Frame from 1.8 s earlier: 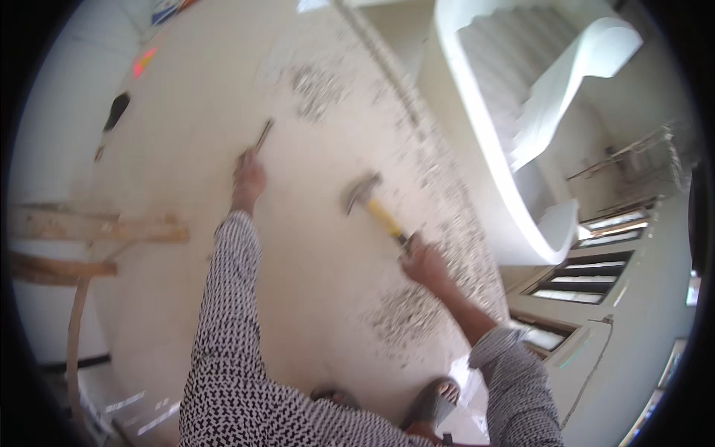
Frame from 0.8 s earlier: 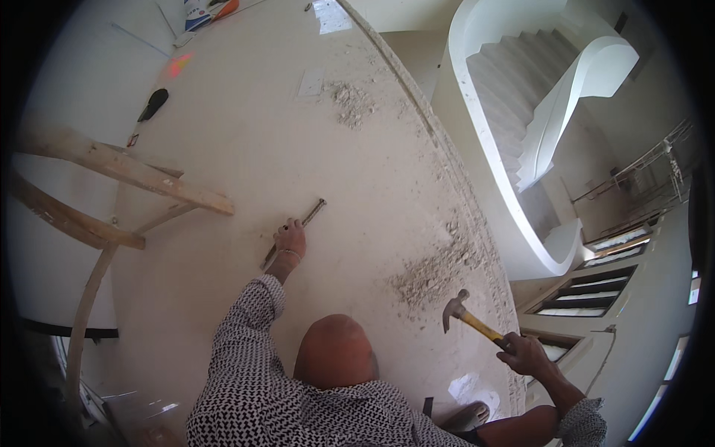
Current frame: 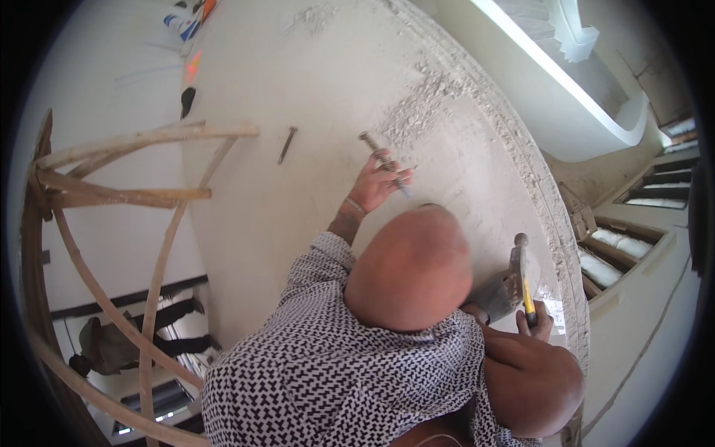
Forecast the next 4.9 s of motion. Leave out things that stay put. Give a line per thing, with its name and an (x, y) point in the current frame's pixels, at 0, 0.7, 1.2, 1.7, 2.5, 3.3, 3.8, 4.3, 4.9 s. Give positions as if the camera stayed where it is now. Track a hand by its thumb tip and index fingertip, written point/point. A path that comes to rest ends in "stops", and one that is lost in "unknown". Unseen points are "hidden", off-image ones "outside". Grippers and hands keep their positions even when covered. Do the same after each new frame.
claw hammer with yellow and black handle: (526, 293) (533, 257) (520, 269) (518, 262) (530, 225) (552, 222) (578, 200) (459, 91) (397, 50)
large ribbed steel chisel: (385, 163) (402, 109) (453, 113) (536, 162) (421, 149) (292, 166) (253, 125) (269, 68) (294, 25)
small dark pointed chisel: (287, 145) (287, 145) (287, 145) (287, 145) (287, 145) (287, 145) (293, 142) (283, 109) (275, 67)
left hand: (392, 175)/(388, 159) (403, 119)/(407, 118) (447, 131)/(443, 126) (446, 154)/(443, 166) (416, 184)/(414, 198) (343, 170)/(342, 183) (300, 145)/(293, 144) (293, 113)/(288, 113) (293, 73)/(292, 71)
right hand: (521, 313)/(527, 302) (530, 278)/(533, 274) (516, 287)/(523, 281) (517, 277)/(520, 276) (529, 236)/(531, 237) (548, 231)/(557, 230) (570, 209)/(581, 215) (451, 93)/(463, 101) (391, 50)/(397, 55)

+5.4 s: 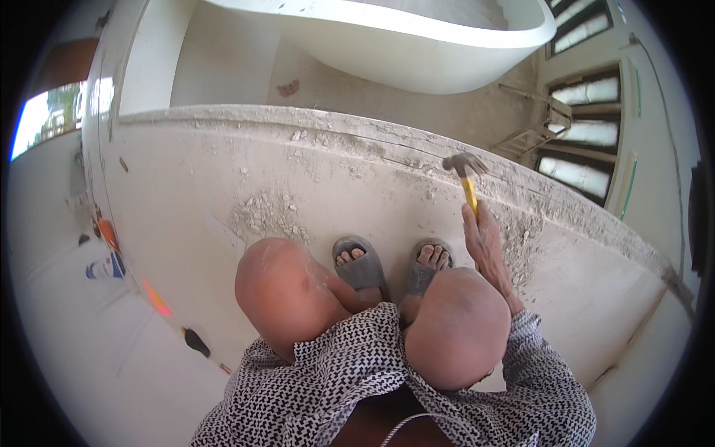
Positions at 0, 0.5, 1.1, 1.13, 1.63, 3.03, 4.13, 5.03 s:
claw hammer with yellow and black handle: (470, 196) (436, 180) (564, 236) (568, 243) (531, 249) (467, 265) (572, 331) (569, 350)
large ribbed steel chisel: hidden hidden (408, 185) (420, 185) (425, 174) (433, 166) (427, 155) (426, 155)
left hand: (304, 284)/(306, 283) (303, 279)/(303, 278) (434, 187)/(426, 185) (440, 186)/(431, 184) (447, 176)/(438, 175) (453, 163)/(443, 162) (441, 158)/(434, 155) (438, 159)/(431, 155)
right hand: (459, 207)/(463, 208) (451, 197)/(456, 194) (558, 242)/(555, 238) (562, 245)/(559, 239) (522, 261)/(515, 257) (446, 240)/(442, 243) (580, 322)/(566, 305) (576, 324)/(554, 314)

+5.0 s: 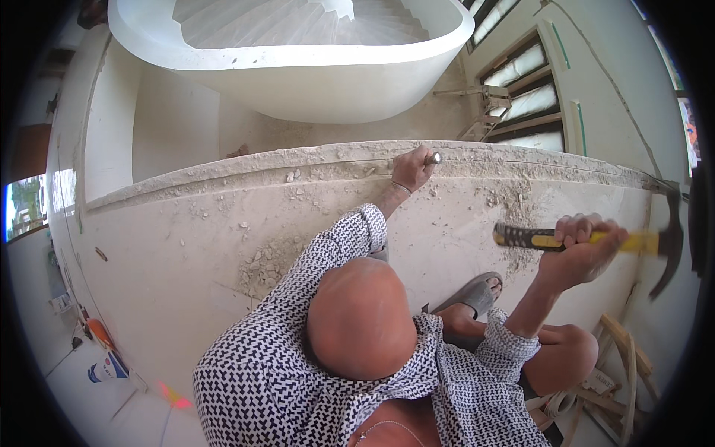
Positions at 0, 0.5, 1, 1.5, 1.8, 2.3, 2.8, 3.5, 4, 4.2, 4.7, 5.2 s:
claw hammer with yellow and black handle: (609, 240) (575, 246) (470, 214) (467, 210) (519, 218) (456, 208) (530, 211) (494, 199) (518, 203) (549, 221) (525, 208) (505, 208)
large ribbed steel chisel: (422, 160) (423, 161) (426, 161) (419, 161) (424, 161) (415, 162) (407, 162) (408, 161) (400, 157) (381, 171) (369, 151) (386, 163)
left hand: (434, 160)/(427, 159) (437, 157)/(430, 158) (437, 158)/(430, 158) (432, 159)/(425, 158) (437, 158)/(429, 157) (434, 159)/(426, 158) (424, 169)/(424, 160) (423, 165)/(424, 155) (414, 163)/(413, 153) (394, 171)/(395, 162) (381, 149)/(379, 147) (396, 168)/(403, 157)
right hand: (604, 220)/(586, 223) (580, 233)/(562, 222) (470, 206)/(466, 215) (461, 204)/(455, 218) (512, 202)/(502, 211) (447, 202)/(443, 216) (530, 206)/(518, 210) (488, 201)/(480, 208) (521, 199)/(506, 204) (559, 210)/(543, 211) (534, 204)/(516, 207) (506, 202)/(490, 209)

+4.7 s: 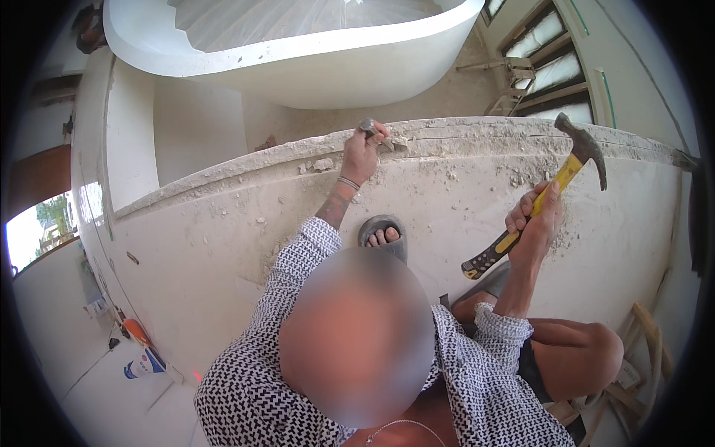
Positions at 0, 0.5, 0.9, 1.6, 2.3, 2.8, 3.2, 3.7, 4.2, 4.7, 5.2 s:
claw hammer with yellow and black handle: (550, 190) (527, 190) (492, 187) (439, 194) (554, 212) (537, 200) (531, 195) (524, 205) (519, 203) (515, 193) (432, 108)
large ribbed steel chisel: (378, 134) (398, 146) (405, 144) (388, 148) (460, 160) (345, 130) (367, 126) (342, 139) (350, 144) (370, 146) (365, 148)
left hand: (389, 131)/(388, 129) (410, 150)/(416, 138) (417, 148)/(423, 135) (405, 149)/(411, 138) (467, 164)/(476, 154) (358, 124)/(354, 122) (370, 112)/(376, 113) (356, 130)/(353, 133) (351, 137)/(349, 138) (361, 140)/(360, 141) (364, 141)/(366, 141)
right hand: (559, 186)/(540, 189) (528, 183)/(510, 192) (486, 181)/(474, 191) (435, 184)/(431, 200) (559, 208)/(542, 213) (541, 198)/(524, 205) (533, 196)/(517, 206) (526, 203)/(511, 214) (520, 201)/(504, 212) (514, 194)/(501, 208) (426, 119)/(445, 126)

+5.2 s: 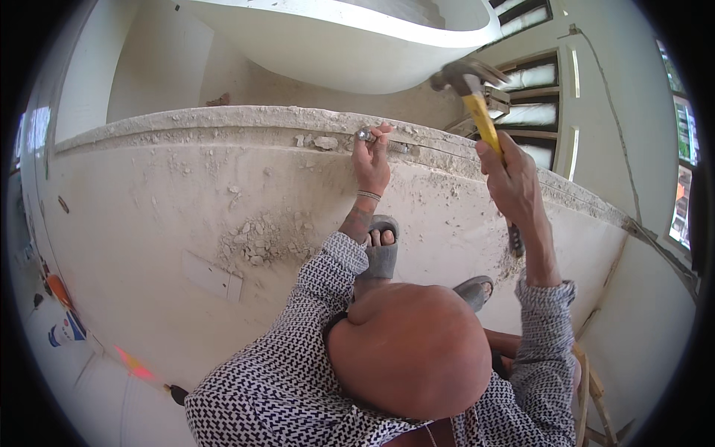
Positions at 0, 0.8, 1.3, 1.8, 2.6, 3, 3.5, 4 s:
claw hammer with yellow and black handle: (488, 136) (333, 84) (368, 103) (300, 51) (325, 29) (333, 18) (304, 39) (305, 43)
right hand: (483, 144)/(490, 155) (339, 100)/(354, 84) (358, 99)/(373, 93) (315, 77)/(314, 63) (299, 53)/(296, 49) (306, 45)/(297, 37) (317, 73)/(303, 63) (308, 64)/(338, 50)

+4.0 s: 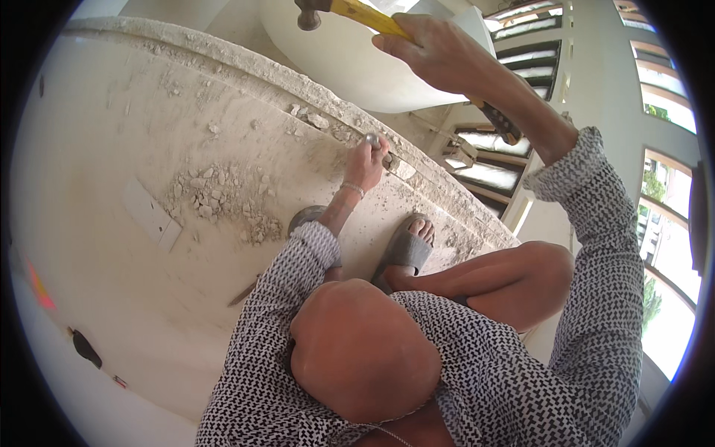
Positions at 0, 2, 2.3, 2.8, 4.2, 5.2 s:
claw hammer with yellow and black handle: (387, 27) (400, 148) (401, 170) (418, 153) (482, 176) (474, 158)
large ribbed steel chisel: (379, 151) (253, 286) (226, 318) (291, 280) (301, 218) (387, 152)
left hand: (382, 148)/(381, 148) (229, 298)/(223, 280) (201, 338)/(193, 320) (289, 253)/(284, 243) (316, 193)/(303, 201) (386, 142)/(380, 140)
right hand: (381, 45)/(404, 48) (400, 174)/(404, 159) (394, 190)/(396, 181) (417, 169)/(418, 157) (476, 183)/(473, 187) (476, 171)/(478, 176)

